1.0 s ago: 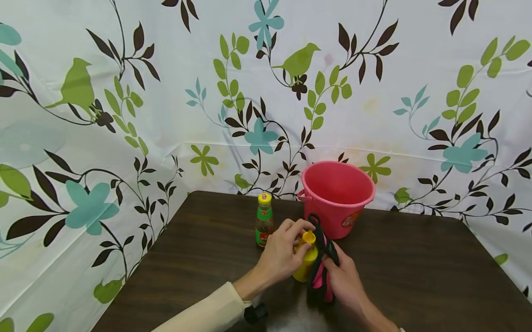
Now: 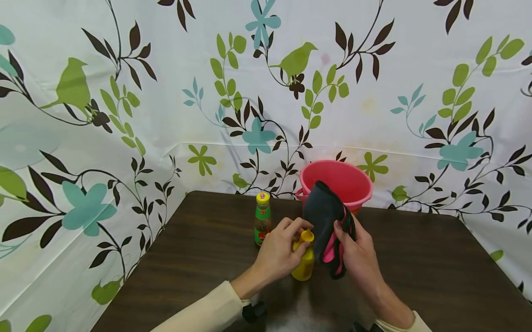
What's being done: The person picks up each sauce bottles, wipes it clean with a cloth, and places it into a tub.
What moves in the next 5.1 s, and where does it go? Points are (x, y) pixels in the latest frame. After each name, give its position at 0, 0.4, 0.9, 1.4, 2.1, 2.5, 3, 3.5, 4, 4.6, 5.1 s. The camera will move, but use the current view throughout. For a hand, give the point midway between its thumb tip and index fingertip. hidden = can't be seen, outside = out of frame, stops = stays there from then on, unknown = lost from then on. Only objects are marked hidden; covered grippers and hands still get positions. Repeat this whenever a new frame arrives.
black and pink cloth: (327, 228) (329, 232) (328, 237) (323, 249) (321, 259) (321, 262) (319, 265) (322, 259) (327, 241) (335, 231) (333, 237)
right hand: (325, 215) (327, 216) (324, 217) (312, 228) (309, 240) (311, 248) (310, 258) (313, 242) (324, 227) (334, 219) (329, 219)

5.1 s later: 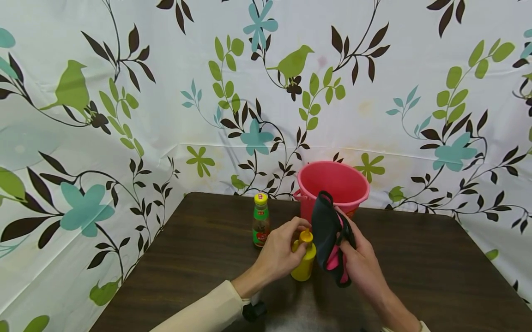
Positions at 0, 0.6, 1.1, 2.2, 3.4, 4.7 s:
black and pink cloth: (330, 237) (325, 245) (319, 250) (318, 259) (320, 259) (332, 234)
right hand: (326, 219) (319, 226) (306, 231) (309, 247) (312, 243) (331, 218)

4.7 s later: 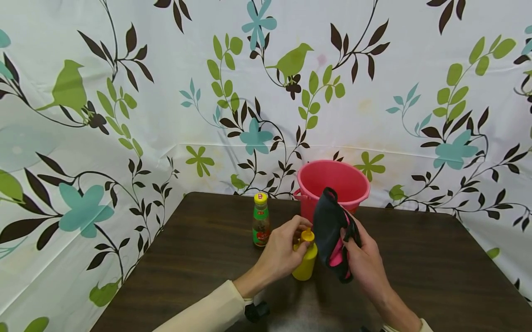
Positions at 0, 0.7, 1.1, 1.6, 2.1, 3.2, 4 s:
black and pink cloth: (332, 233) (324, 238) (319, 239) (317, 244) (319, 253) (319, 262) (323, 232)
right hand: (331, 218) (316, 218) (309, 219) (305, 231) (307, 242) (307, 258) (318, 221)

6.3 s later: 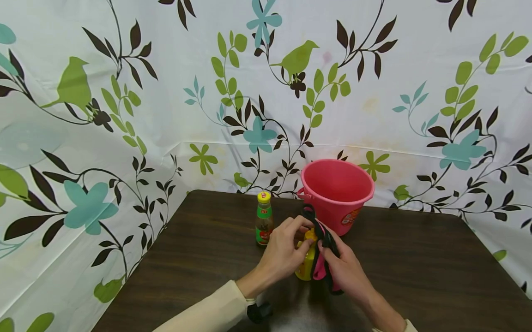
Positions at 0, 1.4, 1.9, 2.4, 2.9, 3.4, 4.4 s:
black and pink cloth: (323, 249) (322, 260) (322, 262) (323, 259) (327, 247) (333, 230) (360, 251)
right hand: (308, 230) (313, 257) (310, 260) (313, 248) (318, 236) (331, 224) (359, 239)

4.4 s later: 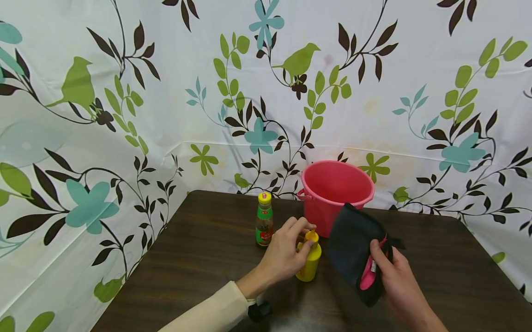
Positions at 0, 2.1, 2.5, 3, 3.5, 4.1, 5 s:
black and pink cloth: (360, 252) (438, 284) (412, 289) stops
right hand: (359, 240) (436, 276) (429, 259) (391, 288) (389, 291) (387, 281) (341, 209)

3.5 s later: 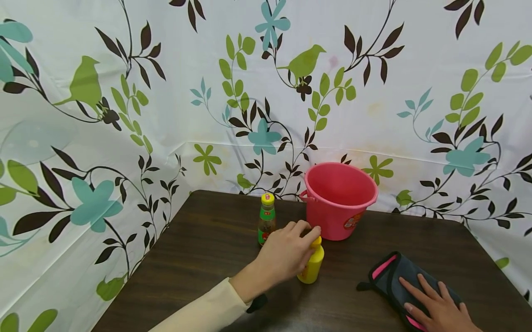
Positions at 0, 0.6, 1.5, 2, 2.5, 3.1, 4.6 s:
right hand: (392, 294) (389, 284) (344, 211) stops

